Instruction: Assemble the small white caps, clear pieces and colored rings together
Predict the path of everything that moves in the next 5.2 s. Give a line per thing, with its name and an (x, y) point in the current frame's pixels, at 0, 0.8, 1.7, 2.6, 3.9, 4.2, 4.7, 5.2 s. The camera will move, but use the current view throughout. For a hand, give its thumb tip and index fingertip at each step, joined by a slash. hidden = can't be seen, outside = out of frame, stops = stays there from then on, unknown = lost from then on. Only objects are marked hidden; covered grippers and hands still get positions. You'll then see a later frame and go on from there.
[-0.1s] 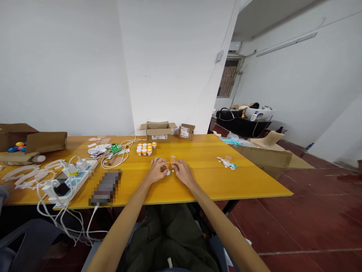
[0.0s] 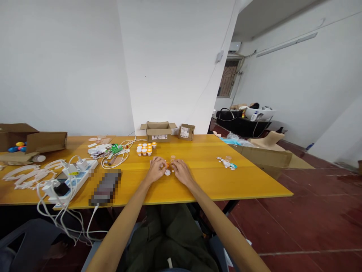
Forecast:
right hand: (173, 166)/(168, 167) (174, 167)/(171, 168) (174, 166)/(171, 168) (168, 172)/(167, 175) (169, 172)/(167, 174) (173, 166)/(170, 169) (175, 170)/(172, 171) (173, 170)/(170, 172)

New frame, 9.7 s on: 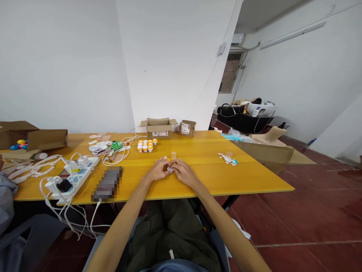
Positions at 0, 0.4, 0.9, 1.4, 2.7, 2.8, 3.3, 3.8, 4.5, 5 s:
left hand: (172, 171)/(170, 170) (172, 171)/(171, 171) (171, 171)/(170, 171) (171, 171)/(170, 171) (162, 163)/(164, 159) (161, 163)/(164, 159) (162, 166)/(167, 162) (163, 167)/(169, 165) (158, 161)/(164, 159) (152, 158)/(156, 156)
right hand: (172, 169)/(168, 172) (172, 169)/(168, 172) (173, 170)/(169, 172) (173, 170)/(169, 172) (167, 164)/(167, 161) (166, 164)/(166, 161) (171, 164)/(169, 160) (182, 164)/(173, 162) (182, 165)/(173, 164) (170, 161)/(167, 162)

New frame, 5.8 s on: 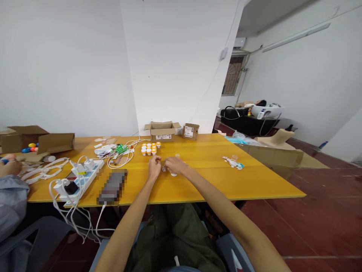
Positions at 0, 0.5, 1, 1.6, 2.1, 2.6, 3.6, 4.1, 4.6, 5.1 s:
left hand: (157, 164)/(161, 159) (158, 164)/(161, 160) (158, 164)/(161, 160) (158, 164)/(161, 160) (159, 164)/(163, 161) (171, 170)/(172, 168) (174, 176)/(176, 172) stops
right hand: (168, 167)/(165, 169) (167, 168)/(164, 170) (164, 166)/(161, 167) (169, 168)/(166, 169) (176, 166)/(173, 169) (181, 163)/(178, 165) (181, 167)/(179, 166) (181, 162)/(178, 161) (181, 165)/(182, 164) (182, 166)/(183, 166)

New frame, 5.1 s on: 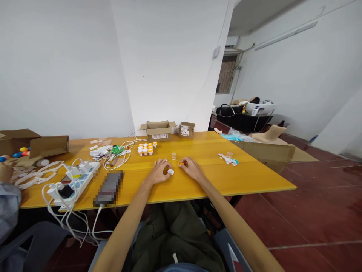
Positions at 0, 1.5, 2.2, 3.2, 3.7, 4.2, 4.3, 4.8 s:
right hand: (179, 165)/(180, 165) (172, 168)/(169, 172) (172, 171)/(168, 173) stops

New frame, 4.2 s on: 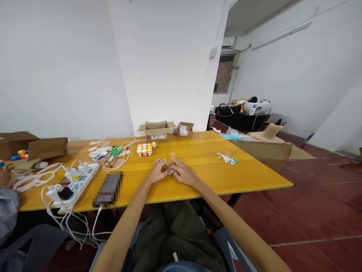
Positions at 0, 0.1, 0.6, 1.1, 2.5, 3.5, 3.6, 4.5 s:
right hand: (173, 170)/(167, 172) (173, 170)/(167, 171) (174, 170)/(168, 173) (173, 170)/(168, 173) (174, 171)/(168, 174) (174, 171)/(168, 174) (174, 171)/(168, 174) (182, 164)/(178, 163)

